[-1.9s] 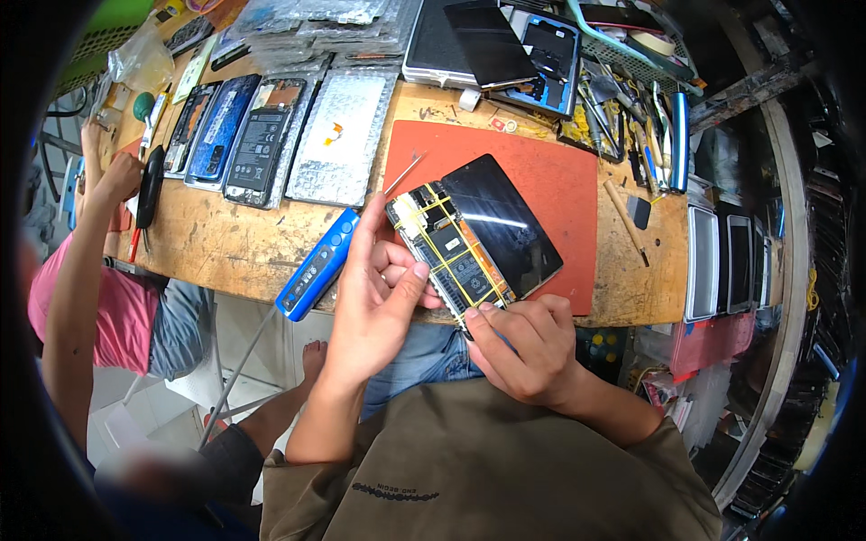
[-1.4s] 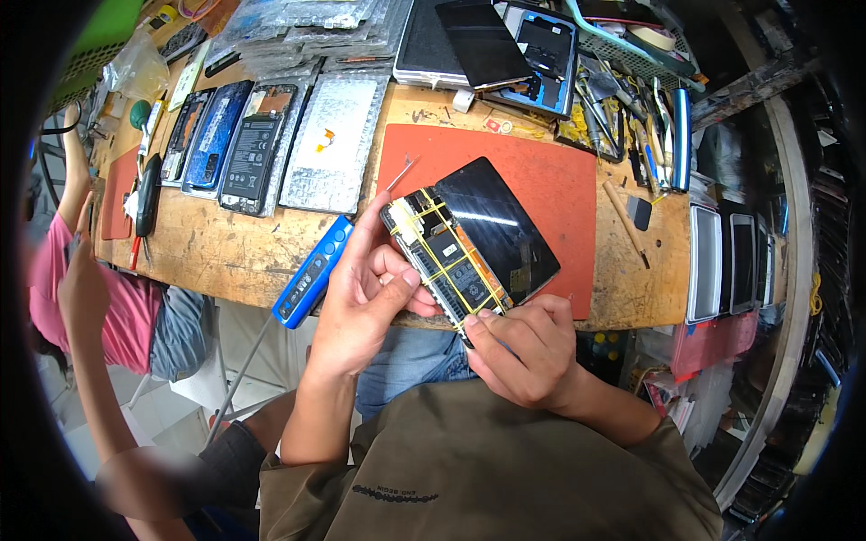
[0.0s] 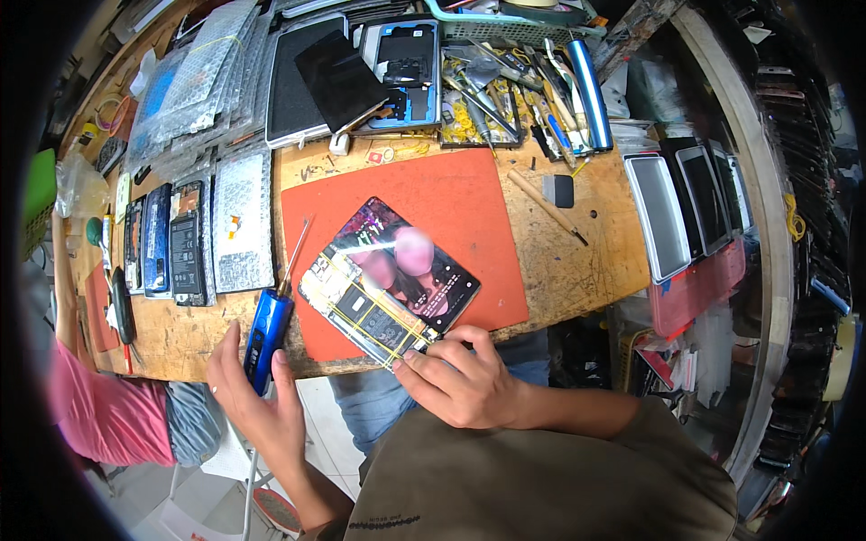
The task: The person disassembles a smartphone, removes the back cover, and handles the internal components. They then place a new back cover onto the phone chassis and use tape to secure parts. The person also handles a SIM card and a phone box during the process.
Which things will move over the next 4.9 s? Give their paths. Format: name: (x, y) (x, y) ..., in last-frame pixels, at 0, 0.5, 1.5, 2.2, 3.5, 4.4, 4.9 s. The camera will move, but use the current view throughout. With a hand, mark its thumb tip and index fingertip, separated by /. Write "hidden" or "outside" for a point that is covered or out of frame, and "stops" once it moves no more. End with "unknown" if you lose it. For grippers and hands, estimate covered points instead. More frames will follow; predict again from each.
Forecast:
blue electric rotary tool: (267, 338) (257, 383) (542, 120) stops
left hand: (272, 358)/(232, 327) (300, 404)/(240, 383) (332, 334)/(328, 335) (343, 287)/(339, 282) (412, 356)/(416, 340) (415, 361)/(415, 338) (374, 342)/(374, 335)
right hand: (415, 380)/(404, 367) (412, 420)/(400, 384) (545, 143)/(565, 100) (553, 116)/(566, 90) (554, 113)/(563, 96) (553, 116)/(562, 99) (550, 121)/(557, 103)

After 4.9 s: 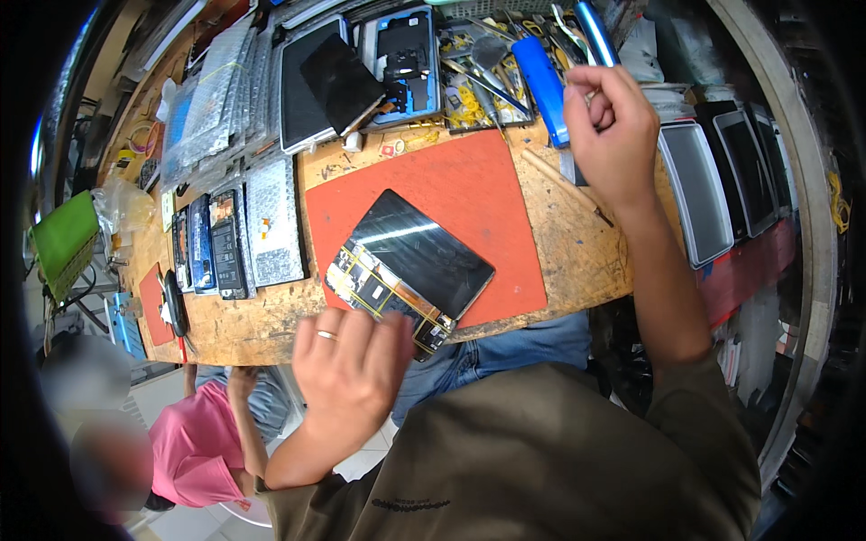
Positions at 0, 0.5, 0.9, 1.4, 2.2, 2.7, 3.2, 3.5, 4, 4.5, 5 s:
black phone display panel with yellow flex cable: (424, 253) (424, 248) (430, 244) (446, 190) (488, 214) (485, 265) stops
black phone display panel with copper flex cable: (341, 84) (341, 84) (341, 84) (341, 84) (347, 53) (406, 128) (483, 134) (490, 129) (441, 263) (403, 306) (392, 312)
white tray with black foam lining: (306, 95) (306, 95) (306, 95) (306, 95) (306, 95) (306, 95) (320, 76) (310, 104) (419, 325) (400, 308) (400, 308)
left hand: (393, 328)/(390, 322) (360, 217)/(358, 197) (380, 190)/(385, 181) (399, 189)/(416, 191) (379, 71)/(301, 46) (394, 222)/(417, 113) (323, 147)/(325, 127) (315, 192)/(311, 178) (361, 364)/(365, 350) (372, 361)/(312, 328) (386, 359)/(335, 322)
right hand: (562, 94)/(567, 73) (473, 329)/(450, 275) (481, 299)/(468, 264) (492, 227)/(484, 213) (512, 232)/(507, 215) (472, 191)/(458, 150) (522, 141)/(510, 129) (539, 143)/(527, 120) (455, 225)/(441, 220) (409, 281)/(404, 276) (427, 312)/(412, 297)

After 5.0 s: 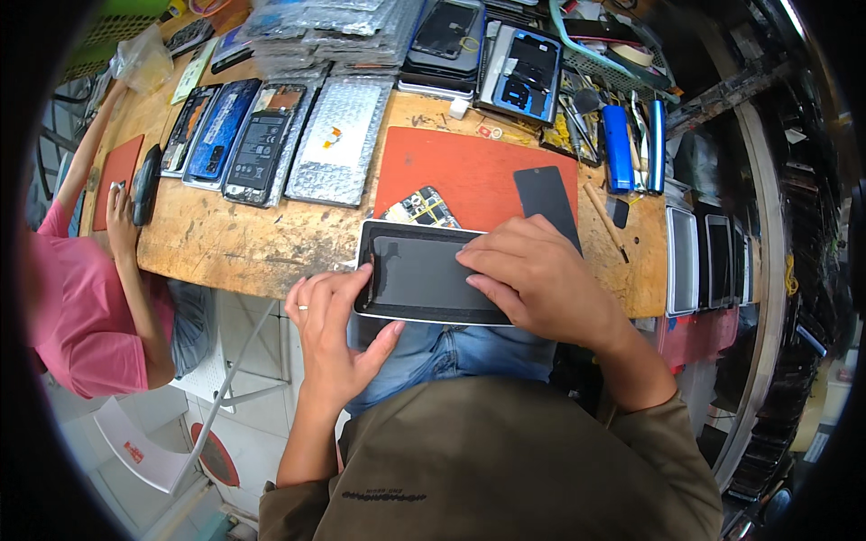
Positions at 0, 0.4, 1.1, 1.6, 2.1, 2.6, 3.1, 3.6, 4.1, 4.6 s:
black phone display panel with yellow flex cable: (545, 197) (550, 223) (581, 221) (448, 287) (458, 280) (432, 276) (447, 272) (484, 235) stops
white tray with black foam lining: (436, 275) (436, 275) (436, 275) (436, 275) (436, 275) (437, 275) (442, 276) (473, 239) (476, 245) (485, 240)
left hand: (392, 327)/(361, 268) (382, 325)/(327, 261) (347, 331)/(322, 304) (418, 330)/(395, 294) (376, 353)/(330, 313) (355, 288)/(348, 259) (346, 272)/(332, 242) (381, 222)/(392, 198) (411, 229)/(414, 220) (414, 242)/(418, 215)
right hand: (478, 282)/(472, 263) (561, 231)/(588, 192) (594, 214)/(591, 189) (504, 309)/(508, 268) (500, 318)/(490, 260) (479, 314)/(467, 266) (493, 329)/(482, 243) (515, 309)/(530, 234) (511, 312)/(534, 238) (524, 306)/(551, 232)

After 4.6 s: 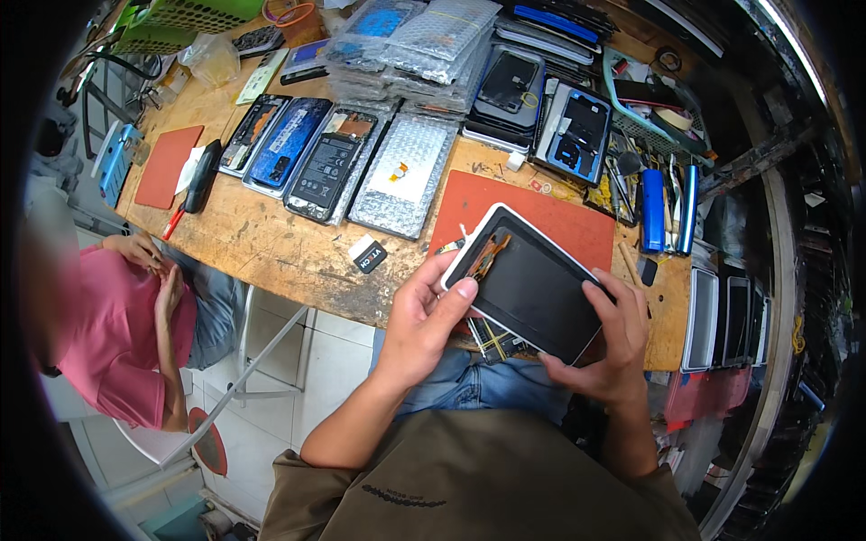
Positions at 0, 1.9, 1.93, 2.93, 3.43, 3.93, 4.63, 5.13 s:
black phone display panel with yellow flex cable: (530, 287) (544, 268) (540, 268) (542, 262) (576, 262) hidden hidden hidden
white tray with black foam lining: (526, 285) (566, 261) (564, 262) (585, 270) (624, 262) (657, 299) (630, 279) (589, 272)
blue box lid with swirl graphic: (702, 319) (702, 319) (702, 319) (702, 315) (562, 298) (604, 280) (617, 254) (566, 256)
blue box base with white text panels: hidden hidden hidden (687, 314) (642, 308) (542, 293) (390, 232) (366, 266)
left hand: (466, 279)/(469, 255) (378, 287)/(374, 269) (387, 290)/(382, 270) (548, 300)/(524, 243) (530, 304)/(511, 255) (534, 288)/(536, 240) (332, 252)/(341, 203) (336, 260)/(342, 255)
right hand: (553, 348)/(587, 284) (555, 330)/(601, 260) (550, 332)/(598, 260) (693, 360)/(697, 357) (604, 349)/(599, 325) (556, 363)/(612, 281) (588, 330)/(637, 259) (557, 314)/(589, 254)

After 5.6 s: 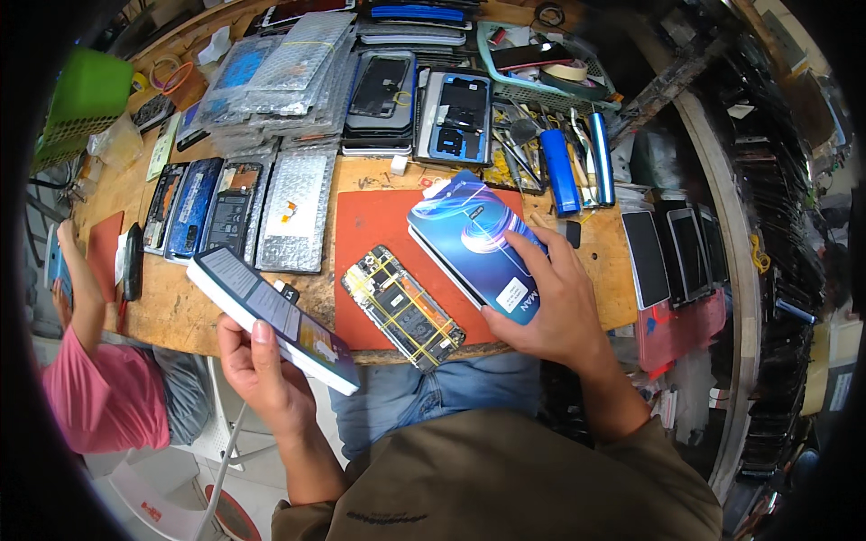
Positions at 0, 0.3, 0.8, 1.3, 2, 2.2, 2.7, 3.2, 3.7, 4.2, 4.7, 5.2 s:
black phone display panel with yellow flex cable: hidden (479, 258) (479, 258) (479, 258) (479, 258) (474, 260) (469, 282) (474, 269) (479, 264) (476, 270) (495, 279) (485, 276)
white tray with black foam lining: (444, 266) (501, 256) (501, 256) (501, 256) (501, 256) (484, 254) (463, 277) (490, 263) (497, 261) (483, 267) (473, 274) (473, 274)
blue box lid with swirl graphic: (480, 248) (623, 226) (645, 239) (640, 257) (640, 257) hidden hidden hidden hidden hidden hidden hidden
blue box base with white text panels: (273, 318) (260, 318) (280, 310) (522, 248) (651, 251) stops
left hand: (254, 323)/(255, 317) (230, 333)/(225, 307) (223, 350)/(235, 303) (401, 366)/(395, 308) (313, 315)/(314, 307) (310, 316)/(311, 308) (393, 271)/(390, 236) (431, 273)/(397, 220) (434, 273)/(405, 221) (422, 267)/(395, 225) (422, 251)/(403, 218) (415, 265)/(412, 228)
right hand: (496, 307)/(516, 234) (605, 280)/(643, 230) (624, 273)/(651, 252) (532, 338)/(579, 249) (519, 308)/(544, 253) (492, 324)/(519, 251) (490, 346)/(524, 281) (496, 323)/(522, 264) (493, 319)/(527, 244) (500, 321)/(525, 257) (513, 326)/(537, 270) (498, 324)/(510, 279)

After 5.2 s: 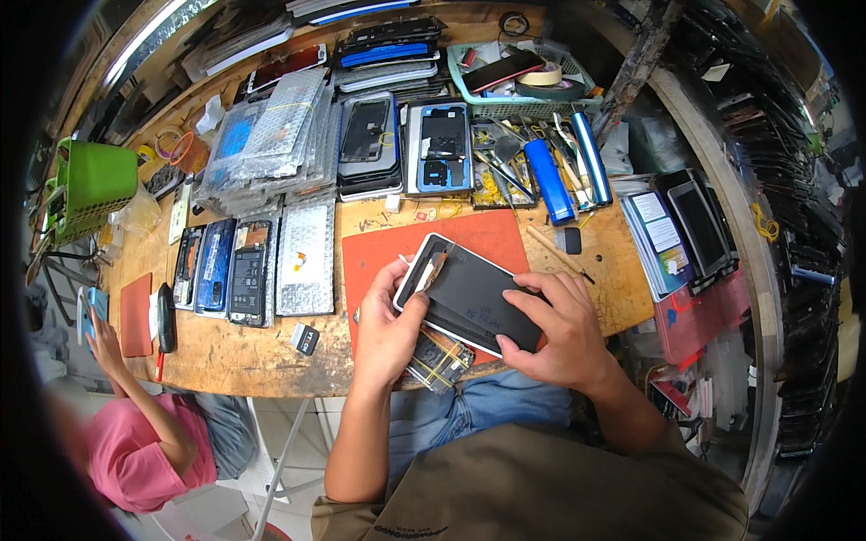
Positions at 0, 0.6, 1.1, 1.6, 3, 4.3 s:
black phone display panel with yellow flex cable: (487, 296) (475, 297) (461, 295) (466, 284) (508, 289) (508, 289)
white tray with black foam lining: (468, 298) (470, 296) (460, 293) (465, 280) (505, 289) (505, 289)
roll of beige masking tape: (540, 76) (540, 76) (540, 76) (540, 76) (540, 76) (541, 46)
left hand: (421, 294)/(415, 260) (431, 287)/(418, 260) (431, 288)/(417, 260) (399, 269)/(405, 252) outside (445, 125)/(443, 141)
right hand: (507, 340)/(511, 295) (504, 345)/(506, 304) (464, 341)/(461, 281) (468, 330)/(463, 267) (584, 260)/(597, 224) (537, 56)/(540, 58)

